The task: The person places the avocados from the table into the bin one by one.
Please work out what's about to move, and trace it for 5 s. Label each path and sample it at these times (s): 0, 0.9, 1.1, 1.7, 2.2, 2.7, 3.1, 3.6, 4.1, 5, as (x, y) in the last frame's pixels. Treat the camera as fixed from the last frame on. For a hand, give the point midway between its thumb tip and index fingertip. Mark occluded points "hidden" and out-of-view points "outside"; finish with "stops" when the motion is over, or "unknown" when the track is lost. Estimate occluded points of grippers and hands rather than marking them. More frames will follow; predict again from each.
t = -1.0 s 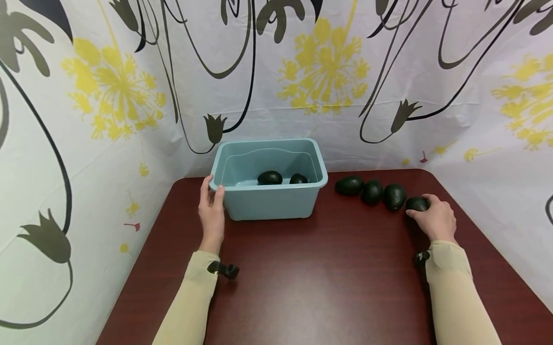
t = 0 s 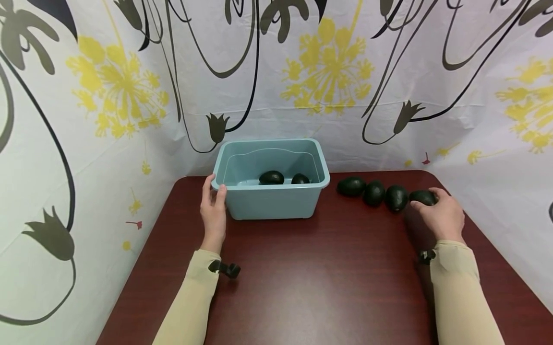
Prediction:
dark green avocado: (423, 198) (422, 189) (419, 188) (402, 183) (386, 181) (369, 171) (360, 164) (338, 149) (319, 140) (290, 142)
right hand: (427, 194) (425, 184) (423, 182) (406, 178) (388, 177) (372, 167) (360, 161) (339, 148) (319, 138) (290, 141)

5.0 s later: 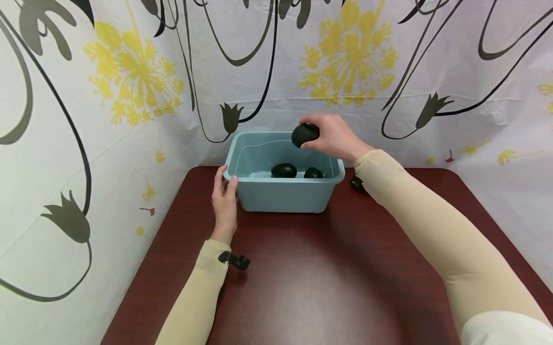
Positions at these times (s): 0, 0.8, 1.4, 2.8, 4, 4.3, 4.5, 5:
dark green avocado: (306, 135) (302, 146) (302, 167) (297, 172) stops
right hand: (305, 134) (303, 146) (303, 157) (341, 140) (388, 161) (398, 169) (403, 173) (414, 186)

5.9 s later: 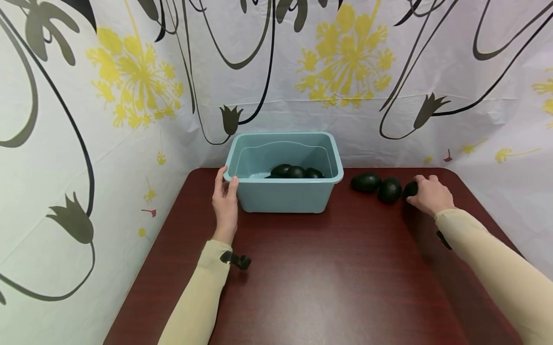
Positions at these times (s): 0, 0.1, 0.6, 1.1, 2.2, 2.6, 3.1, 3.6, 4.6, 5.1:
dark green avocado: (413, 192) (413, 191) (415, 188) (414, 190) (420, 178) (417, 173) (409, 167) (396, 161) (358, 160) (344, 147)
right hand: (417, 189) (418, 188) (416, 187) (416, 188) (420, 176) (416, 170) (409, 162) (396, 156) (360, 155) (346, 144)

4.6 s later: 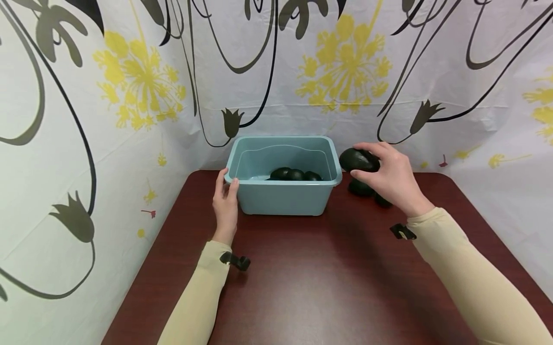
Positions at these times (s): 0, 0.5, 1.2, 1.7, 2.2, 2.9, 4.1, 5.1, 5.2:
dark green avocado: (359, 161) (345, 149) (324, 144) (310, 142) (297, 143) (278, 155) hidden hidden hidden
right hand: (359, 158) (345, 147) (322, 142) (307, 139) (295, 141) (275, 153) (280, 159) (322, 148) (326, 149)

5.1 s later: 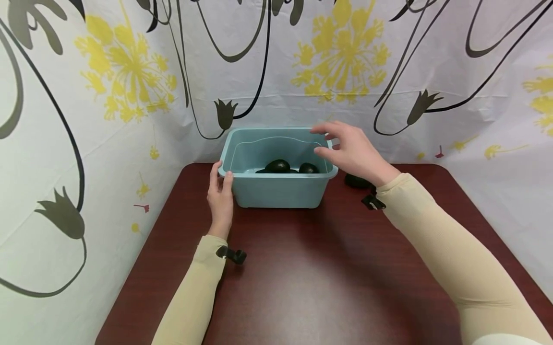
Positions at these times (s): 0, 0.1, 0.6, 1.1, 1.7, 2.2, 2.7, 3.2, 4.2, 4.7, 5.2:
right hand: (317, 141) (322, 142) (339, 146) (355, 146) (368, 153) (378, 162) (382, 177) (380, 184) (391, 191) (393, 187) (391, 180)

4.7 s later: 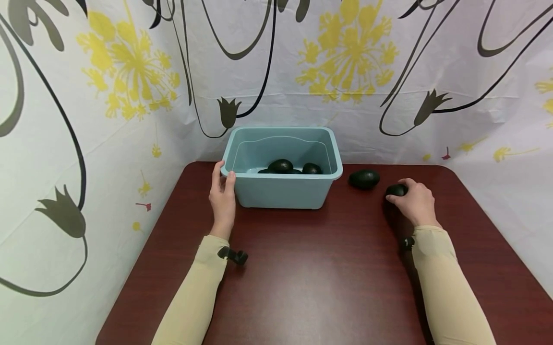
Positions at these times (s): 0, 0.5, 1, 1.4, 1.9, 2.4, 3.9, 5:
dark green avocado: (397, 193) (395, 185) (395, 178) (396, 174) (395, 171) (386, 168) (338, 145) (303, 137)
right hand: (398, 189) (397, 181) (397, 174) (399, 170) (399, 166) (390, 165) (340, 143) (303, 136)

